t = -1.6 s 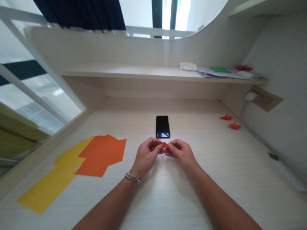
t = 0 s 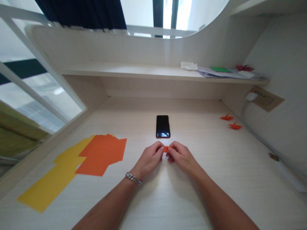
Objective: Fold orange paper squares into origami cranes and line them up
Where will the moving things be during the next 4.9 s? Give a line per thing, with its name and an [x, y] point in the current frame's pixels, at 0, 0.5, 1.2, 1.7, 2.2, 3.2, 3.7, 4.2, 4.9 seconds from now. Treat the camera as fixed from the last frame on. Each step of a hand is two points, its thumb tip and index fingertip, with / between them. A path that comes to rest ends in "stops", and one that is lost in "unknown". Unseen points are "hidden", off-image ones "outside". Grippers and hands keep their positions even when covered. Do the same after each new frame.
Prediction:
left hand: [164, 148]/[165, 154] [167, 149]/[165, 158] [163, 144]/[163, 149] [166, 145]/[166, 151] [164, 145]/[164, 152] [161, 144]/[162, 154] [158, 143]/[161, 153] [154, 142]/[158, 155] [153, 144]/[157, 154]
right hand: [169, 149]/[169, 154] [167, 149]/[169, 153] [172, 143]/[170, 149] [171, 145]/[170, 151] [174, 144]/[172, 149] stops

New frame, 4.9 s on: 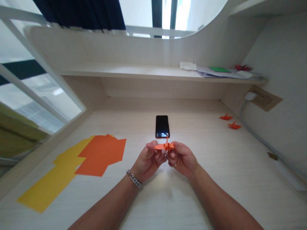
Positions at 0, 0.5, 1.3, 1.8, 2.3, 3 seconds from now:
orange origami crane: [166, 146] [166, 145] [165, 143] [166, 144] [166, 139] [170, 138]
left hand: [152, 144]/[156, 154] [159, 143]/[159, 149] [158, 143]/[160, 145] [159, 142]/[161, 146] [161, 141]/[163, 144] [164, 143]/[164, 148]
right hand: [174, 143]/[171, 150] [173, 142]/[171, 149] [176, 138]/[171, 146] [180, 136]/[176, 149] [184, 135]/[181, 144] [173, 142]/[172, 142]

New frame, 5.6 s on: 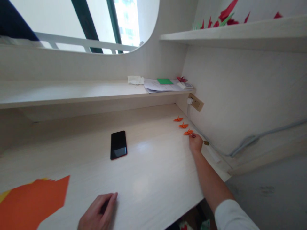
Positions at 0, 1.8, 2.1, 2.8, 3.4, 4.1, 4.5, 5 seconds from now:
orange paper square: [17, 221] [21, 226] [53, 216] [114, 195] [112, 196] [119, 193] [115, 198] [111, 204]
right hand: [192, 135]/[192, 134] [140, 169]/[140, 169] [137, 170]/[137, 169] [125, 182]/[128, 187] [129, 187]/[127, 179] [127, 207]/[127, 184] [134, 194]/[123, 186] [128, 200]/[122, 200]

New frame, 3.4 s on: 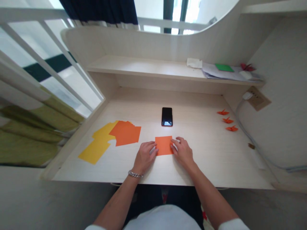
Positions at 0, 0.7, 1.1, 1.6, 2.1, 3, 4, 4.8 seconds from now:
orange paper square: [164, 145] [168, 145] [167, 147] [168, 147] [168, 149] [167, 154] [167, 157] [167, 158]
left hand: [157, 149]/[158, 145] [164, 152]/[165, 143] [162, 146]/[163, 143] [163, 154]/[162, 143] [162, 152]/[161, 150] [162, 154]/[161, 147] [164, 154]/[164, 151] [166, 153]/[168, 149]
right hand: [172, 146]/[171, 140] [170, 157]/[171, 144] [176, 152]/[170, 143] [176, 151]/[173, 150] [175, 150]/[175, 147] [174, 152]/[170, 149] [174, 153]/[171, 150] [173, 148]/[172, 146]

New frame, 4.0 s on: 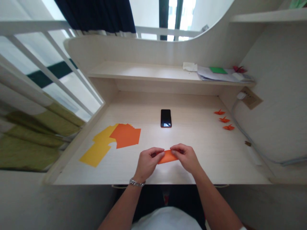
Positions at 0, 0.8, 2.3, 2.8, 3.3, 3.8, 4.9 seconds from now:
orange paper square: [167, 157] [167, 157] [165, 165] [166, 162] [167, 160] [169, 158] [171, 153]

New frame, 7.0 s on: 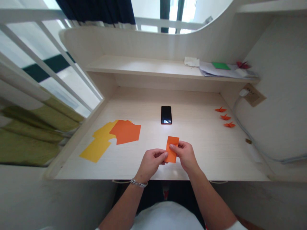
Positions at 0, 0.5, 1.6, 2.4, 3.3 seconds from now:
orange paper square: [172, 149] [172, 149] [166, 144] [168, 158] [168, 161]
left hand: [169, 154]/[170, 154] [170, 155]/[170, 155] [165, 150]/[162, 146] [166, 151]/[167, 153] [165, 150]/[167, 153]

